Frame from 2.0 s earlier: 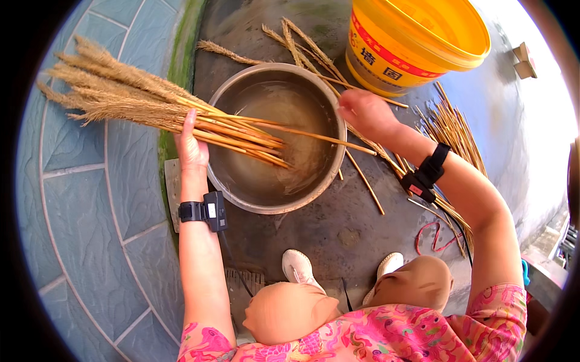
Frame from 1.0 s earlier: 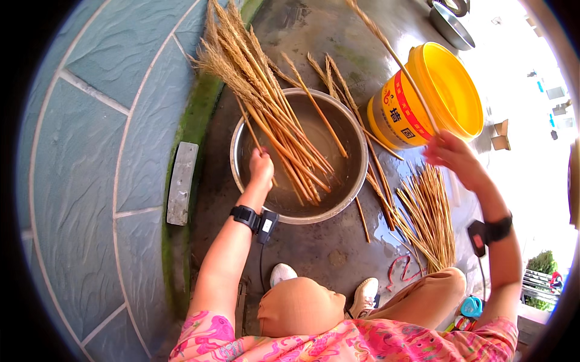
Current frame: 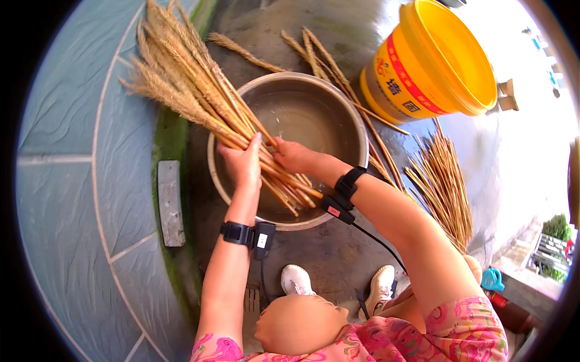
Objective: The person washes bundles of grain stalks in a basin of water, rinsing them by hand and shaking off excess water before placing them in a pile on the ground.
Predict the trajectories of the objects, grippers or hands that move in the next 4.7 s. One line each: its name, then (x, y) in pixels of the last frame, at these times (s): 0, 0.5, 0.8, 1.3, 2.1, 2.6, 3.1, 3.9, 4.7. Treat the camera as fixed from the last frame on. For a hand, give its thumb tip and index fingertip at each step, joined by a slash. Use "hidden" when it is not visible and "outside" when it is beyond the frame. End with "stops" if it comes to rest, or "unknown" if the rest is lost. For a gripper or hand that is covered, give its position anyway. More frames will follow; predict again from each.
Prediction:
large bundle of grain stalks: (217, 110) (234, 118) stops
small bunch of grain stalks: (349, 92) (349, 92) (353, 108) (351, 108) (247, 41) (268, 110) hidden hidden hidden
few thin grain stalks: hidden hidden hidden hidden hidden (367, 188) (364, 171) (312, 68) (278, 37)
left hand: (255, 134)/(227, 132) (252, 164)/(220, 156) (242, 189)/(217, 176) (248, 194)/(224, 181) (264, 182)/(234, 167) (262, 190)/(231, 174) (259, 194)/(233, 176) (258, 190)/(236, 172) (235, 166)/(217, 150)
right hand: (271, 155)/(269, 142) (365, 117)/(364, 106) (360, 124)/(364, 114) (357, 123)/(360, 118) (246, 52)/(260, 49) (362, 109)/(369, 102) (357, 174)/(364, 167) (349, 158)/(354, 154) (241, 62)/(244, 56)

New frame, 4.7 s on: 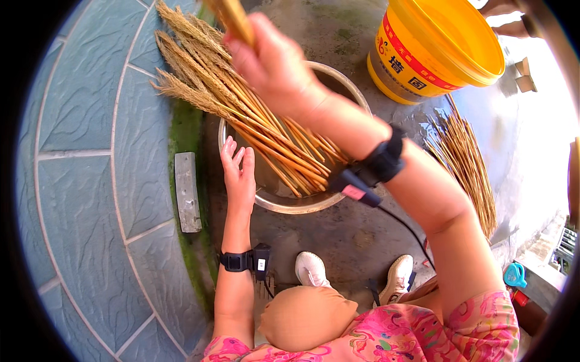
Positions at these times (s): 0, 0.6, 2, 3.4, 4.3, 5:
large bundle of grain stalks: (240, 107) (235, 102) (239, 112) (243, 92) (240, 103) (208, 94)
few thin grain stalks: (237, 25) (221, 119) (227, 143) hidden hidden hidden
single grain stalk: hidden hidden (313, 54) (282, 104) hidden hidden
left hand: (245, 150)/(229, 137) (278, 135)/(262, 133) (264, 153)/(241, 158) (279, 135)/(255, 135) (278, 153)/(262, 135) (242, 115)/(236, 106)
right hand: (232, 53)/(235, 48) (291, 166)/(295, 146) (369, 114)/(370, 110) (292, 138)/(301, 132) (250, 143)/(285, 104) (257, 156)/(255, 118)

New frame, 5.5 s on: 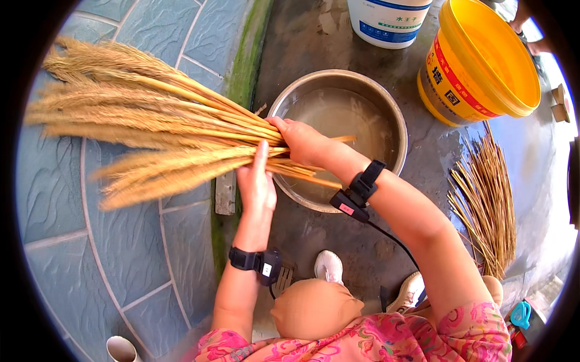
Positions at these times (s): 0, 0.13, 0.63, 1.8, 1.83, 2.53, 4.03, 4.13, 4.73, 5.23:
large bundle of grain stalks: (195, 127) (202, 149) (209, 155) (217, 143) (217, 141) (220, 148) (230, 140) (230, 140) (240, 137) (239, 130)
left hand: (264, 143)/(253, 133) (282, 164)/(275, 159) (273, 178)/(260, 164) (250, 144)/(245, 140) (250, 143)/(245, 139) (250, 151)/(243, 147) (260, 151)/(256, 145) (261, 152)/(257, 147) (265, 145)/(263, 140) (266, 144)/(266, 132)
right hand: (286, 154)/(269, 124) (301, 159)/(285, 134) (284, 176)/(297, 132) (262, 140)/(253, 127) (255, 149)/(246, 133) (341, 105)/(344, 111) (281, 96)/(293, 99) (283, 102)/(294, 98) (278, 113)/(279, 119) (281, 173)/(280, 117)

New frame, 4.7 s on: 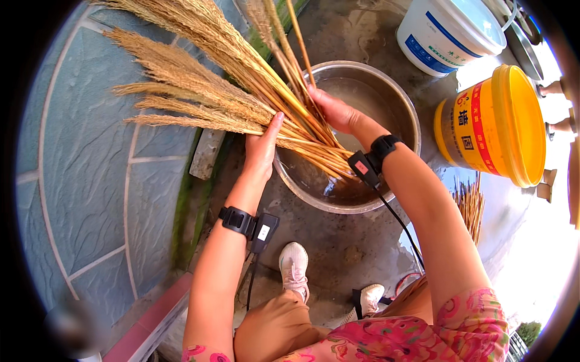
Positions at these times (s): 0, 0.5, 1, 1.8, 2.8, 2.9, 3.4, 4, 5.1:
large bundle of grain stalks: (249, 95) (254, 87) (286, 54) (278, 107) (287, 145) (278, 152) (284, 168) (248, 204) (282, 60)
left hand: (281, 115)/(276, 108) (284, 113)/(285, 101) (299, 57)/(303, 42) (228, 214)/(207, 172) (292, 231)/(292, 221) (294, 224)/(299, 214) (246, 204)/(260, 186) (171, 253)/(169, 205) (323, 103)/(306, 65)
right hand: (308, 86)/(297, 92) (288, 151)/(304, 91) (297, 121)/(334, 40) (227, 179)/(224, 158) (277, 200)/(291, 204) (271, 210)/(279, 195) (287, 204)/(251, 155) (232, 217)/(195, 193) (292, 143)/(324, 65)

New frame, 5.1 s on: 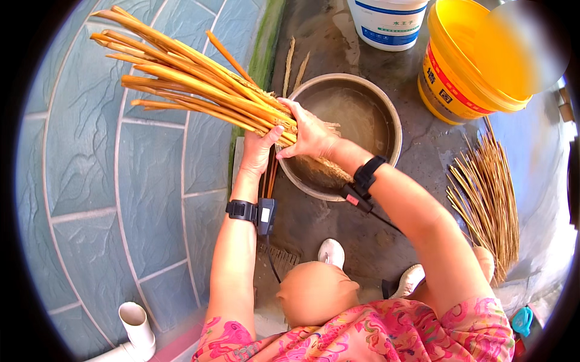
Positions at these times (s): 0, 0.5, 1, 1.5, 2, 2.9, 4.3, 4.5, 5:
large bundle of grain stalks: (249, 109) (273, 76) (283, 95) (248, 157) (252, 171) (263, 160) (255, 165) stops
left hand: (283, 125)/(270, 103) (291, 102)/(270, 65) (308, 113)/(303, 92) (266, 163)/(241, 136) (261, 175)/(257, 161) (265, 159)/(267, 146) (297, 162)/(297, 138) stops
right hand: (279, 157)/(280, 98) (298, 116)/(284, 70) (287, 137)/(297, 84) (275, 157)/(266, 134) (285, 183)/(268, 142) (316, 172)/(301, 131) (310, 146)/(304, 140) (328, 144)/(328, 134) (322, 125)/(319, 125)

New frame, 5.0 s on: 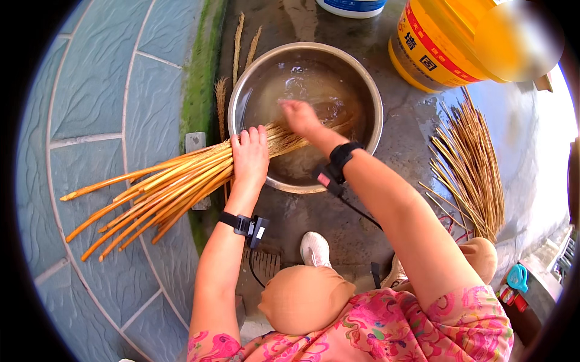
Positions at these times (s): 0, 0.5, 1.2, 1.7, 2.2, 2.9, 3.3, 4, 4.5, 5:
large bundle of grain stalks: (216, 163) (207, 168) (205, 163) (200, 162) (208, 150) (204, 139) (201, 106) (223, 83) (236, 91) (244, 83)
left hand: (262, 154)/(258, 125) (254, 175)/(253, 134) (237, 160)/(239, 124) (232, 160)/(236, 137) (260, 188)/(248, 174) (236, 152)/(221, 131) (234, 103)/(221, 90) (273, 121)/(249, 118) (280, 126)/(273, 122) (281, 120)/(264, 125)
right hand: (283, 105)/(279, 105) (306, 115)/(307, 114) (247, 141)/(244, 120) (276, 138)/(263, 109) (256, 137)/(247, 122) (293, 145)/(265, 129) (298, 135)/(265, 105) (277, 84)/(294, 66) (290, 110)/(300, 113) (269, 106)/(284, 77)

